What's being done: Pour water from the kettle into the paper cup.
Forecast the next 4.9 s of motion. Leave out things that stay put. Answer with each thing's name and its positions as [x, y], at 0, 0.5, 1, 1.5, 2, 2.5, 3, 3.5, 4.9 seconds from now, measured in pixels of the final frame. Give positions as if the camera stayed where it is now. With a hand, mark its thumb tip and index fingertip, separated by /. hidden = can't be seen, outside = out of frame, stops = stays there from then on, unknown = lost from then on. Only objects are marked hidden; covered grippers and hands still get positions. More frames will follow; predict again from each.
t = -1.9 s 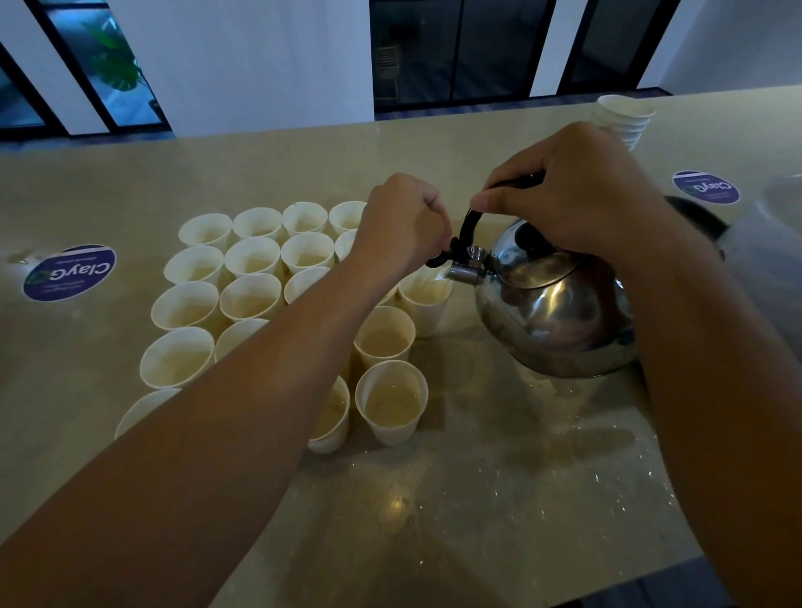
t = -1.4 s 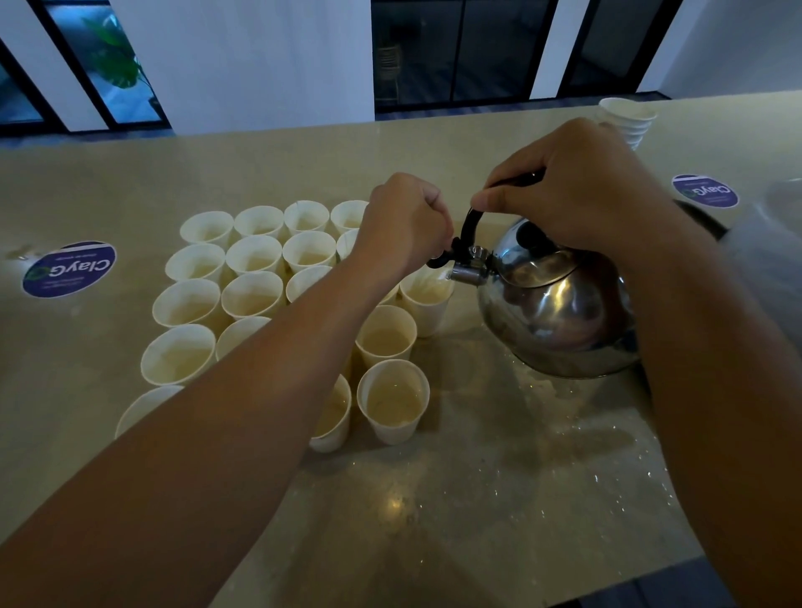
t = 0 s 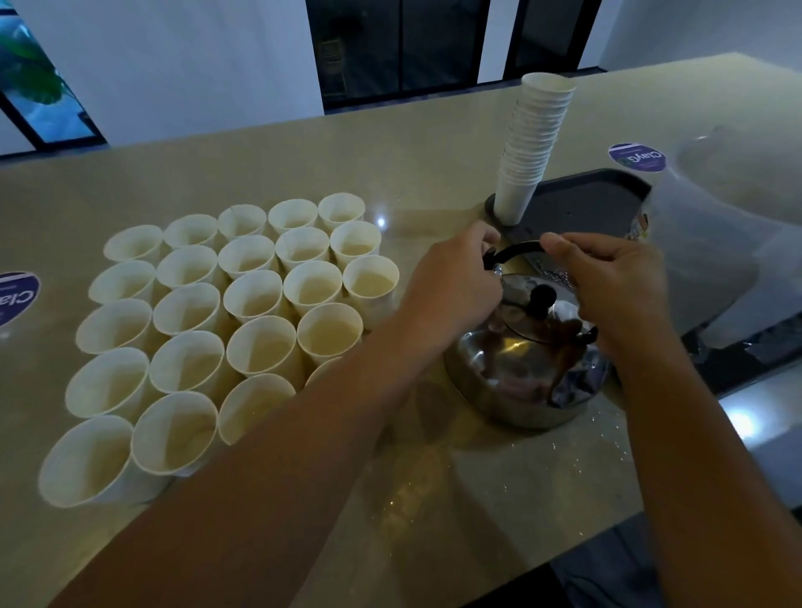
stack of white paper cups: [535, 125] [535, 125] [535, 125] [535, 125] [543, 108] [550, 113] [558, 91] outside [421, 451]
left hand: [489, 271]/[500, 234] [494, 277]/[505, 249] [506, 216]/[521, 181] [500, 189]/[491, 164] [525, 184]/[497, 134] [531, 184]/[516, 144] [543, 191]/[514, 156] [504, 149]/[480, 80] [461, 496]/[389, 397]
right hand: [549, 233]/[550, 236] [561, 241]/[555, 252] [537, 134]/[582, 108] [518, 145]/[571, 119] [503, 149]/[544, 117] [512, 146]/[556, 122] [519, 114]/[564, 94] outside [446, 388]/[430, 377]

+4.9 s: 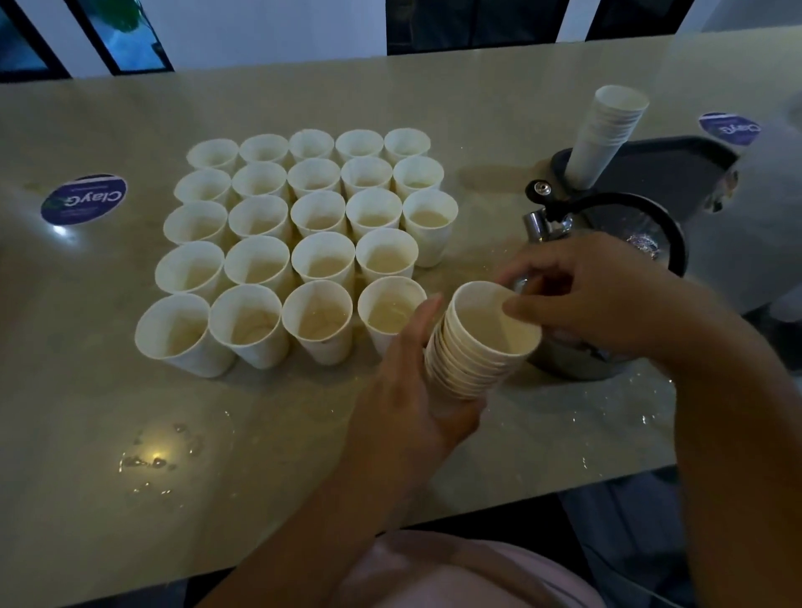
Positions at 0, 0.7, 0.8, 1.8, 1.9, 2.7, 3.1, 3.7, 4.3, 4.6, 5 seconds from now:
steel kettle with black handle: [601, 270] [601, 270] [601, 270] [601, 270] [601, 270] [614, 301] [625, 299] [619, 295] stops
stack of white paper cups: [470, 351] [420, 364] [417, 365] [408, 365] stops
white paper cup: [494, 321] [526, 221] [491, 274] [460, 313] stops
left hand: [497, 408]/[448, 297] [461, 420]/[401, 314] [462, 425]/[401, 315] [503, 175]/[536, 178] [517, 183]/[546, 189] [531, 201]/[528, 203] [514, 219]/[508, 231] [498, 239]/[500, 251] [496, 245]/[495, 259] [492, 245]/[492, 262] [491, 250]/[491, 265]
right hand: [499, 306]/[486, 292] [566, 172]/[562, 161] [515, 240]/[505, 229] [647, 194]/[649, 181] [657, 185]/[665, 167] [619, 175]/[611, 167] [578, 179]/[581, 166] [534, 188]/[537, 173] [519, 189]/[521, 178] [514, 193]/[515, 185] [515, 198]/[516, 192]

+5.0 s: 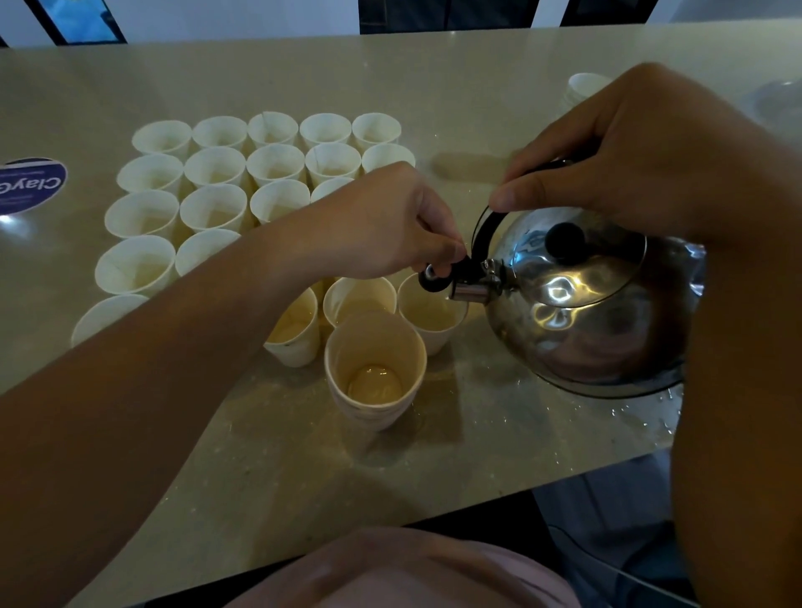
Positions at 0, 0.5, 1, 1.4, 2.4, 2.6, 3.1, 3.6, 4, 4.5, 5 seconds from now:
steel kettle with black handle: [586, 295] [603, 306] [605, 317] [585, 311] [585, 286] stops
stack of white paper cups: [375, 370] [375, 370] [375, 370] [375, 370] [375, 370] [375, 370] [375, 370] [375, 370] [384, 369] [381, 392] [388, 384]
white paper cup: [431, 310] [431, 310] [431, 310] [431, 310] [432, 304] [425, 288] [419, 260] [418, 253] stops
white paper cup: hidden hidden hidden hidden hidden hidden hidden hidden [381, 357] [421, 336] [472, 302]
left hand: [462, 245]/[462, 261] [495, 222]/[502, 233] [578, 199]/[554, 208] [566, 206]/[571, 205] [410, 272]/[399, 283] [395, 233]/[386, 259] [377, 215]/[381, 239] [356, 372]/[349, 270] [420, 436]/[381, 317] [422, 440]/[401, 336] [426, 456]/[388, 328]
right hand: [484, 192]/[486, 185] [567, 162]/[563, 154] [646, 165]/[640, 217] [632, 185]/[634, 245] [457, 289]/[446, 314] [451, 275]/[435, 296] [443, 246]/[431, 259] [428, 216]/[439, 249] [387, 323]/[396, 320] [422, 289]/[427, 294] [494, 261]/[489, 263]

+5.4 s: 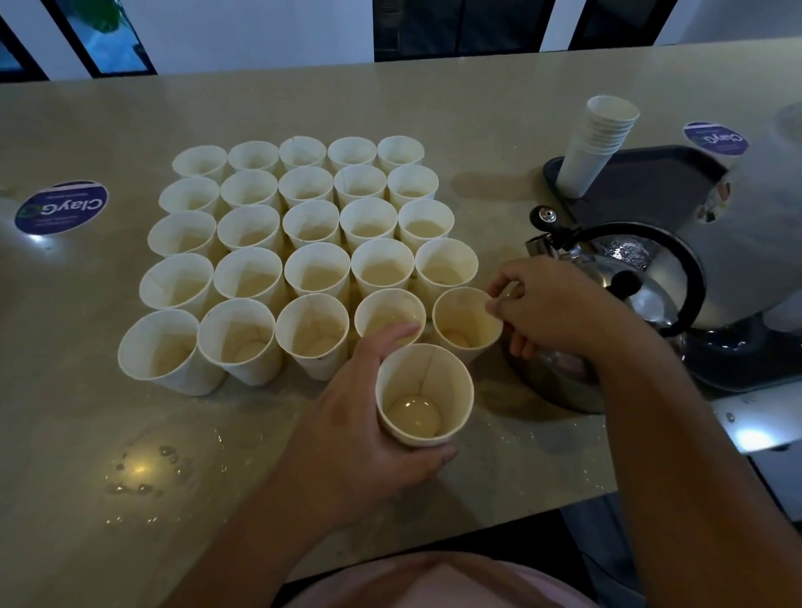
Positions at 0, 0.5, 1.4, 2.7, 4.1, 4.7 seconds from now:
steel kettle with black handle: [608, 313] [608, 313] [677, 329] [646, 317] [623, 345] [588, 332]
left hand: [463, 472]/[426, 329] [475, 248]/[491, 224] [557, 226]/[556, 221] [508, 262]/[527, 255] [497, 231]/[508, 219] [458, 491]/[459, 332]
right hand: [485, 301]/[483, 299] [648, 182]/[642, 181] [610, 212]/[606, 187] [528, 225]/[518, 214] [597, 223]/[599, 205] [610, 216]/[614, 219]

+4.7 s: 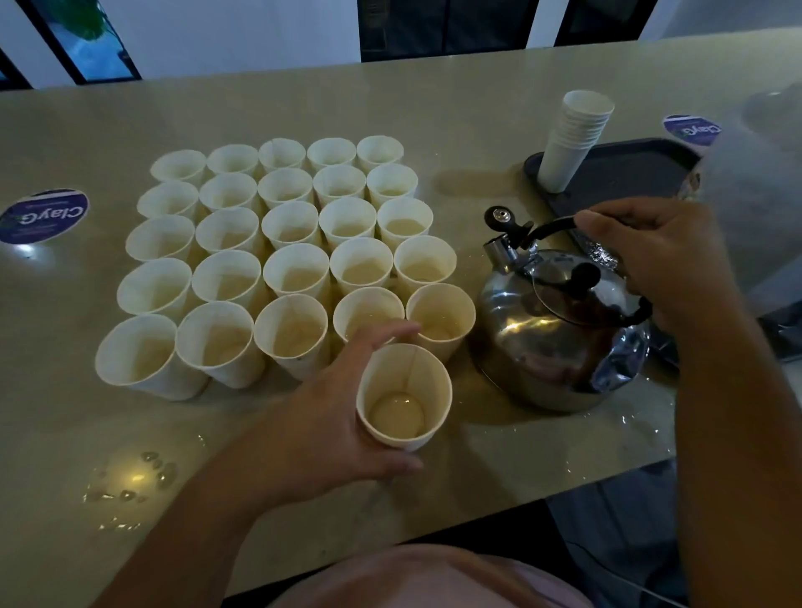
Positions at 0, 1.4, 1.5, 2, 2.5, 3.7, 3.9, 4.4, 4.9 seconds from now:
steel kettle with black handle: [561, 323] [573, 307] [573, 307] [573, 307] [573, 307] [588, 225] [585, 217] [576, 211] [581, 211]
stack of white paper cups: [403, 397] [436, 341] [445, 347] [437, 359] [431, 339] stops
white paper cup: hidden [508, 85] [501, 121] [466, 219] [466, 183] stops
left hand: [433, 484]/[430, 327] [498, 411]/[444, 281] [505, 426]/[463, 290] [483, 422]/[470, 310] [527, 341]/[499, 240] [503, 136]/[529, 134] [488, 145]/[514, 135] [461, 164]/[483, 142] [458, 166]/[484, 142]
right hand: [580, 209]/[583, 211] [575, 67]/[568, 94] [555, 90]/[547, 107] [490, 208]/[502, 201] [548, 212]/[560, 218] [546, 117]/[545, 121] [531, 110]/[531, 116] [493, 118]/[504, 130] [484, 120]/[507, 131]

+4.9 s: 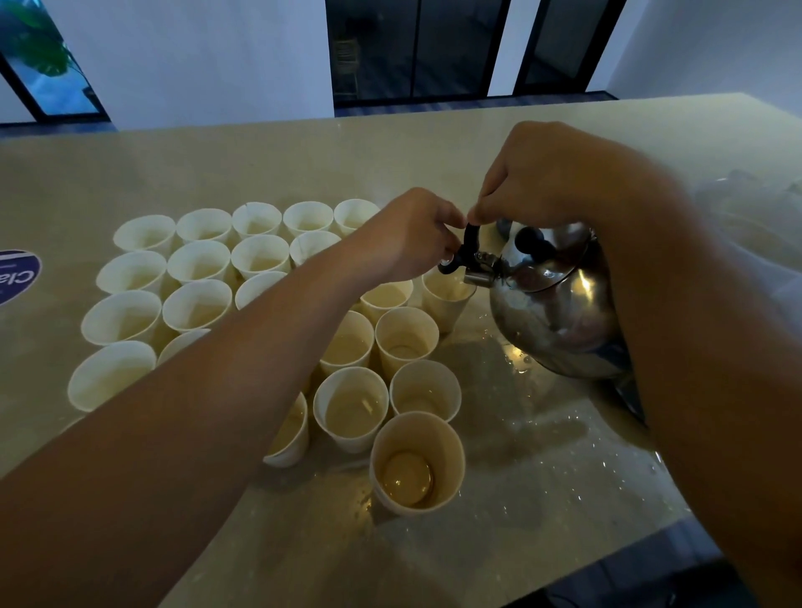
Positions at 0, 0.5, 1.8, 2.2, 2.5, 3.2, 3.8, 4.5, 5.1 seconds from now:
steel kettle with black handle: [560, 298] [562, 297] [567, 310] [559, 380] [544, 388] [542, 379] [542, 379] [542, 379] hidden
white paper cup: [446, 296] [446, 296] [446, 296] [446, 296] [446, 296] [446, 296] [454, 235] outside outside
left hand: [437, 246]/[462, 220] [445, 246]/[465, 220] [451, 238]/[478, 207] [478, 261]/[520, 240] [492, 283]/[524, 265] [414, 260]/[421, 250] [437, 224]/[426, 220] [33, 128]/[22, 124] outside/[12, 227]
right hand: [462, 207]/[483, 214] [465, 207]/[485, 208] [503, 196]/[516, 211] [554, 246]/[581, 277] [564, 276]/[585, 312] [465, 261]/[482, 276] [476, 225]/[483, 242] [118, 125]/[138, 130] [62, 202]/[79, 184]

